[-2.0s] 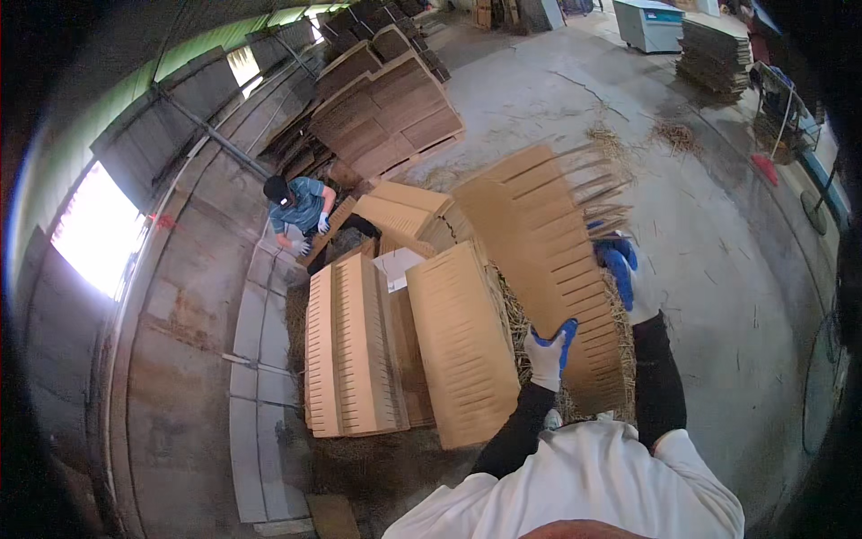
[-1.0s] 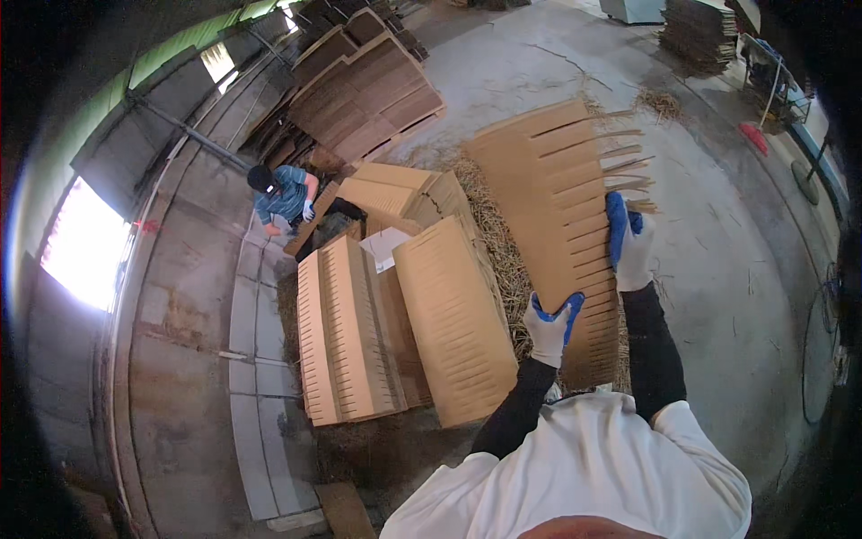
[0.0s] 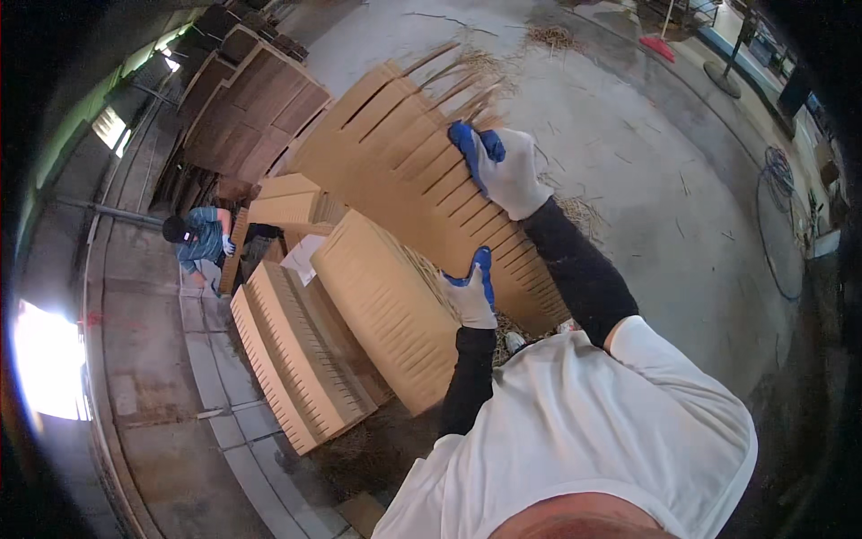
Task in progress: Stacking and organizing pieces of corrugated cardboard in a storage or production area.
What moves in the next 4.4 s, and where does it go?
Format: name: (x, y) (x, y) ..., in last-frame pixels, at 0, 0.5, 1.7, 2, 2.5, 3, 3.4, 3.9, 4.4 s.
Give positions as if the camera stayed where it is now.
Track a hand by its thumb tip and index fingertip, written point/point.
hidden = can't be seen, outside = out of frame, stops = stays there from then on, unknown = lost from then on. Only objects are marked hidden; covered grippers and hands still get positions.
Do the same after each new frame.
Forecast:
slotted cardboard bundle: (420, 195) (433, 193) (437, 196) (431, 196) (441, 193) (461, 188) (412, 215) (274, 299) (257, 359)
left hand: (477, 264)/(447, 256) (473, 265)/(442, 255) (482, 266)/(450, 257) (480, 268)/(457, 259) (490, 269)/(459, 258) (506, 270)/(471, 259) (465, 260)/(448, 252) (324, 309)/(305, 309) (335, 361)/(316, 360)
right hand: (466, 130)/(478, 146) (498, 115)/(485, 128) (454, 114)/(460, 110) (522, 84)/(500, 93) (486, 80)/(473, 86) (478, 71)/(479, 74) (526, 132)/(521, 121) (477, 203)/(463, 184) (346, 342)/(332, 311)

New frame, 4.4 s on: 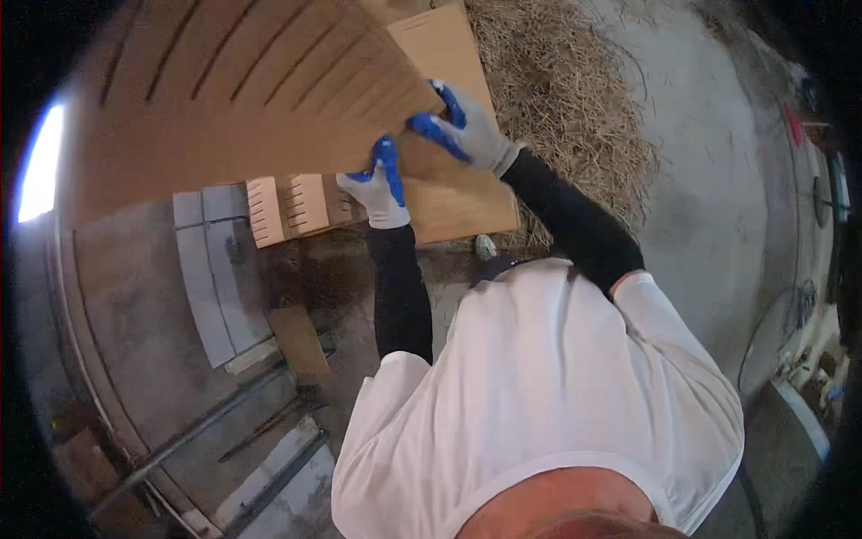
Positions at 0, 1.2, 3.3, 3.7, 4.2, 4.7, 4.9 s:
slotted cardboard bundle: (276, 101) (319, 104) (323, 157) (312, 140) (330, 126) (321, 135) (315, 133)
left hand: (386, 140)/(355, 130) (274, 73)/(286, 59) (274, 153)/(277, 150) (278, 152)/(281, 148) (282, 154)/(282, 149) (268, 150)/(247, 149) (301, 159)/(276, 127)
right hand: (420, 121)/(419, 78) (352, 108)/(358, 63) (318, 130)/(340, 116) (333, 112)/(360, 100) (330, 122)/(357, 104) (343, 98)/(366, 91) (329, 122)/(349, 102)

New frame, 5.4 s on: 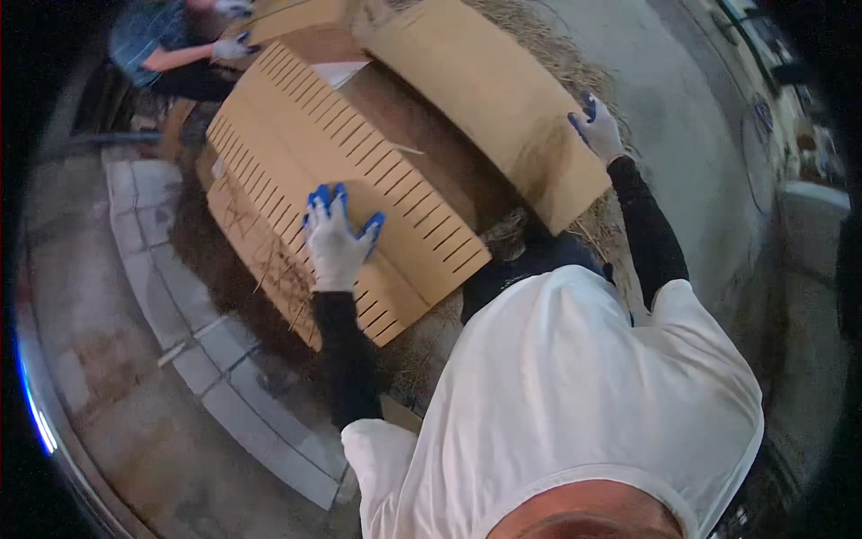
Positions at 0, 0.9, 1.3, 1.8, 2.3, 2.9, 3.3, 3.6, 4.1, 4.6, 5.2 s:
wide die-cut cardboard bundle: (496, 101) (500, 93) (505, 95) (501, 95) (505, 92) (597, 69) (636, 36) outside (564, 28) (668, 23) (694, 32)
left hand: (376, 218)/(338, 187) (481, 152)/(470, 163) (490, 147)/(467, 162) (516, 131)/(478, 151) (519, 124)/(485, 140) (589, 73)/(563, 77) (611, 70)/(583, 54) (587, 57)/(557, 26) (526, 131)/(476, 133) (565, 133)/(517, 134) (593, 133)/(524, 110)
right hand: (573, 110)/(586, 91) (536, 106)/(544, 101) (534, 107)/(537, 102) (551, 93)/(550, 94) (557, 86)/(552, 88) (615, 81)/(603, 82) (633, 62)/(626, 64) (643, 35)/(644, 28) (589, 83)/(579, 51) (678, 31)/outside (684, 39)/outside

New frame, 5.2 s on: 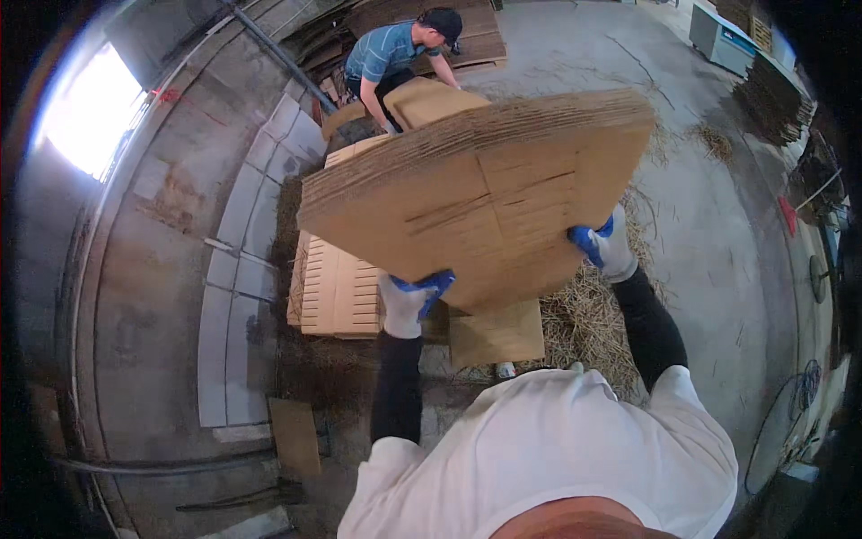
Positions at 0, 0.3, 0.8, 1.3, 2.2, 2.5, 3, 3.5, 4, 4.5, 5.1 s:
wide die-cut cardboard bundle: (492, 216) (516, 217) (541, 195) (585, 150) (559, 165) (535, 154) (539, 173) (469, 190) (467, 188) (491, 203) (502, 248)
left hand: (447, 286)/(420, 254) (464, 286)/(433, 257) (514, 293)/(485, 271) (518, 234)/(496, 192) (489, 188)/(475, 156) (509, 221)/(479, 209) (446, 248)/(433, 215) (430, 264)/(415, 237) (434, 250)/(405, 225) (447, 190)/(382, 124) (468, 277)/(410, 202)
right hand: (575, 235)/(576, 194) (586, 260)/(583, 205) (600, 259)/(609, 228) (667, 204)/(675, 174) (642, 194)/(632, 161) (585, 206)/(599, 180) (624, 212)/(623, 162) (551, 230)/(553, 188) (541, 218)/(546, 178) (560, 224)/(564, 176) (566, 236)/(553, 160)

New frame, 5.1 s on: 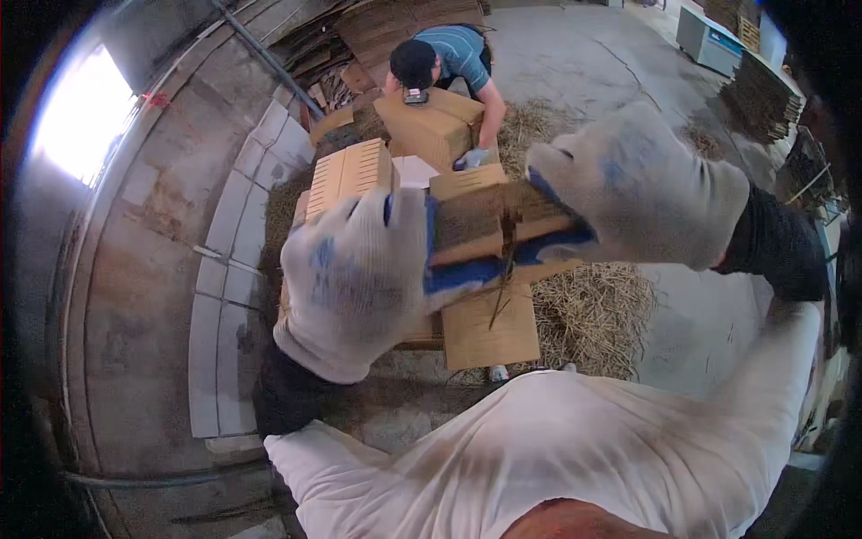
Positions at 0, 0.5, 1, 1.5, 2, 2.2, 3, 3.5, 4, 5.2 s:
wide die-cut cardboard bundle: (506, 243) (492, 192) (467, 190) (454, 190) (468, 187) (459, 173) (471, 192) (506, 218) (548, 249) (482, 276)
left hand: (472, 273)/(415, 197) (422, 183)/(361, 124) (383, 154)/(325, 123) (362, 158)/(276, 91) (445, 266)/(428, 255) (431, 253)/(416, 247) (441, 268)/(426, 261) (463, 272)/(446, 255) (467, 287)/(452, 245) (451, 329)/(452, 335)
right hand: (567, 231)/(555, 156) (571, 162)/(550, 62) (554, 248)/(564, 182) (526, 234)/(533, 209) (533, 248)/(544, 212) (518, 234)/(523, 213) (535, 255)/(542, 225) (562, 261)/(569, 236) (610, 276)/(610, 238) (526, 305)/(525, 300)

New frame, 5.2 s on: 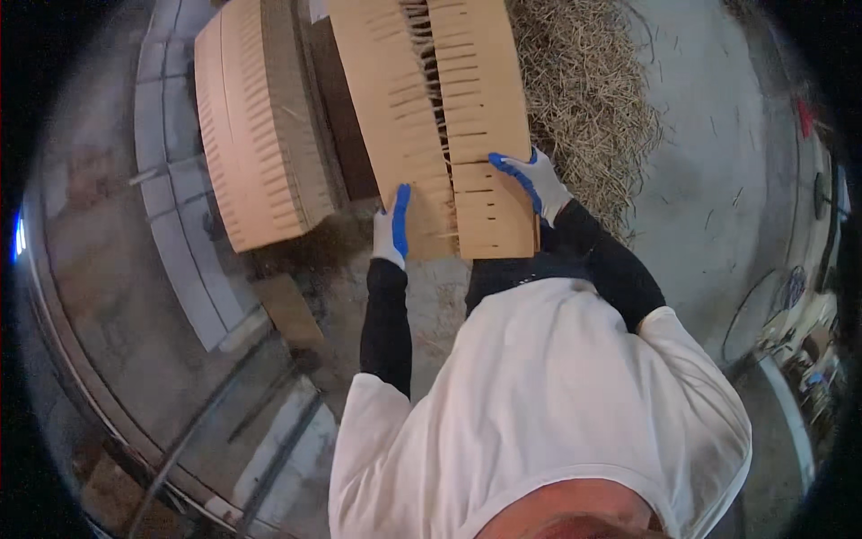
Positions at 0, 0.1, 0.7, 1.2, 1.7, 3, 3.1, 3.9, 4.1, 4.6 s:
wide die-cut cardboard bundle: (438, 115) (444, 129) (461, 150) (471, 154) (625, 81) (143, 48) (147, 79) (190, 72) (207, 68) (710, 45)
fringed slotted cardboard bundle: hidden hidden hidden hidden (406, 121) (439, 172) stops
left hand: (404, 188)/(409, 189) (404, 190)/(407, 198) (400, 189)/(417, 214) (397, 190)/(407, 213) (378, 211)/(390, 224) (376, 151)/(324, 115) (372, 158)/(325, 128) (218, 233)/(131, 215) (206, 183)/(126, 178) unknown
right hand: (503, 158)/(500, 145) (510, 172)/(507, 153) (520, 199)/(522, 180) (543, 193)/(547, 175) (635, 151)/(631, 143) (485, 159)/(487, 60) (482, 166)/(479, 46) (358, 89)/outside (344, 149)/(317, 10) (718, 141)/(730, 63)

